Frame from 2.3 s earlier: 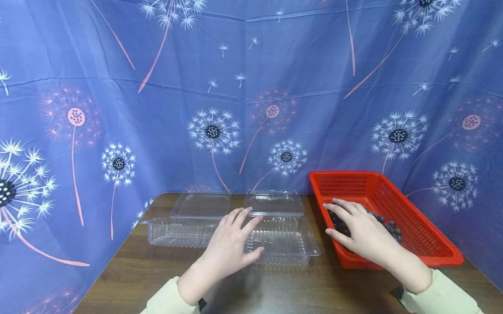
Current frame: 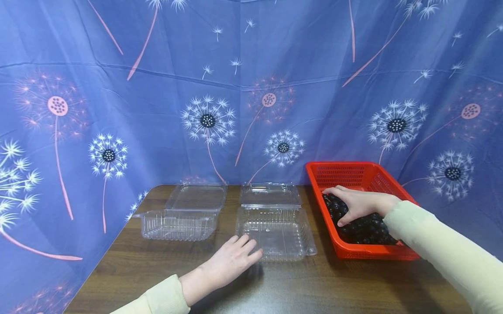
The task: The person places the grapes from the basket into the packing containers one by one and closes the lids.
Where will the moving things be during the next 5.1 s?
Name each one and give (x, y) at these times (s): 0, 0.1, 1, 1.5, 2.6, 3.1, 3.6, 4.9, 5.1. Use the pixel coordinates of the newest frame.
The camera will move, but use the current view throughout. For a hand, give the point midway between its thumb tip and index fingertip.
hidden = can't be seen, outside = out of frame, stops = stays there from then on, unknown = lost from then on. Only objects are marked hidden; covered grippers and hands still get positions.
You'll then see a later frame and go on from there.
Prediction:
bunch of black grapes: (344, 216) (344, 217) (343, 214) (343, 214) (342, 210) (343, 201) (345, 194) (340, 180) (338, 178)
right hand: (337, 210) (337, 211) (340, 211) (343, 215) (347, 209) (352, 200) (354, 192) (348, 173) (345, 171)

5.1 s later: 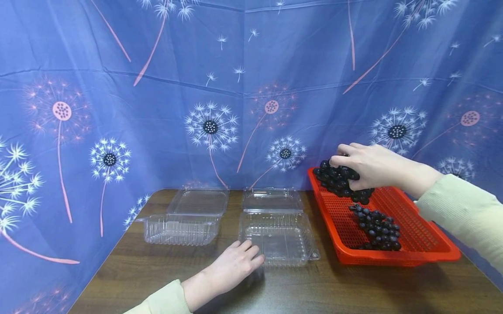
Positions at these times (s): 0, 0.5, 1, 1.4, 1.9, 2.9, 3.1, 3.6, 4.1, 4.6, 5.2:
bunch of black grapes: (343, 182) (334, 179) (323, 181) (313, 186) (303, 192) (290, 210) (290, 213) (291, 219) (290, 224) (287, 224) (283, 229)
right hand: (348, 176) (342, 172) (332, 174) (322, 181) (313, 189) (297, 207) (296, 210) (295, 217) (292, 222) (289, 221) (283, 226)

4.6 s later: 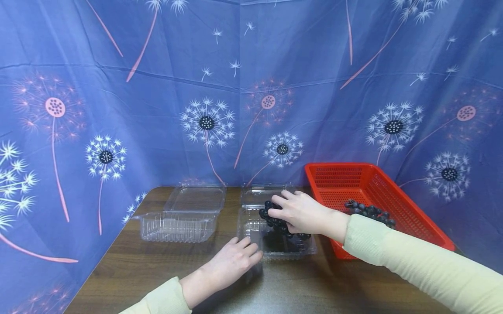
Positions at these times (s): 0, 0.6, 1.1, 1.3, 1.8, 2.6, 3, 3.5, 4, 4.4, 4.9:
bunch of black grapes: (283, 222) (278, 226) (273, 233) (271, 234) (269, 235) (267, 236) (266, 236) (267, 235) (267, 235) (266, 236) (263, 237)
right hand: (285, 219) (279, 224) (270, 230) (267, 231) (263, 237) (261, 245) (261, 245) (265, 247) (262, 248) (263, 245) (266, 234)

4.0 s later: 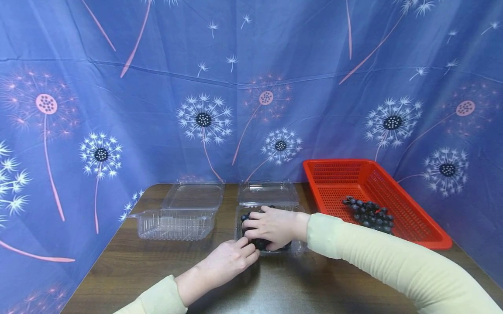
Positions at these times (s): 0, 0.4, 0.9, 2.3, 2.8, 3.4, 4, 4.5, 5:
left hand: (257, 257) (257, 256) (256, 258) (252, 263) (251, 263) (251, 264) (250, 264) (249, 265) (245, 266)
right hand: (261, 246) (262, 243) (264, 232) (263, 190) (267, 185) (280, 184) (287, 187) (283, 190) (280, 193)

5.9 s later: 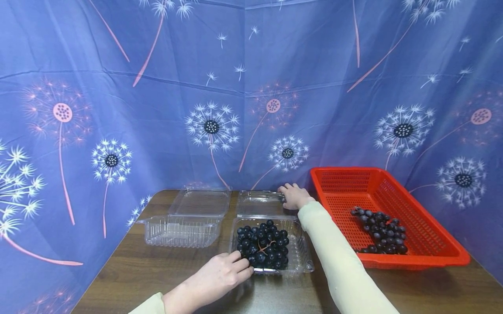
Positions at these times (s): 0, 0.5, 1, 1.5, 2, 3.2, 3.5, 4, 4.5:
right hand: (286, 199) (286, 199) (287, 198) (288, 194) (288, 191) (290, 179) (290, 177) (291, 175) (292, 173)

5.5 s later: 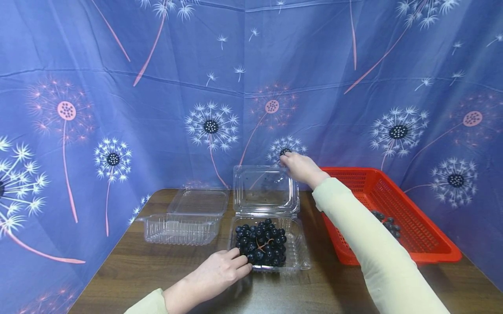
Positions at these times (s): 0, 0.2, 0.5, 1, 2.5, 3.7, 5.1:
right hand: (291, 169) (291, 168) (292, 168) (294, 168) (300, 174) (302, 185) (306, 202)

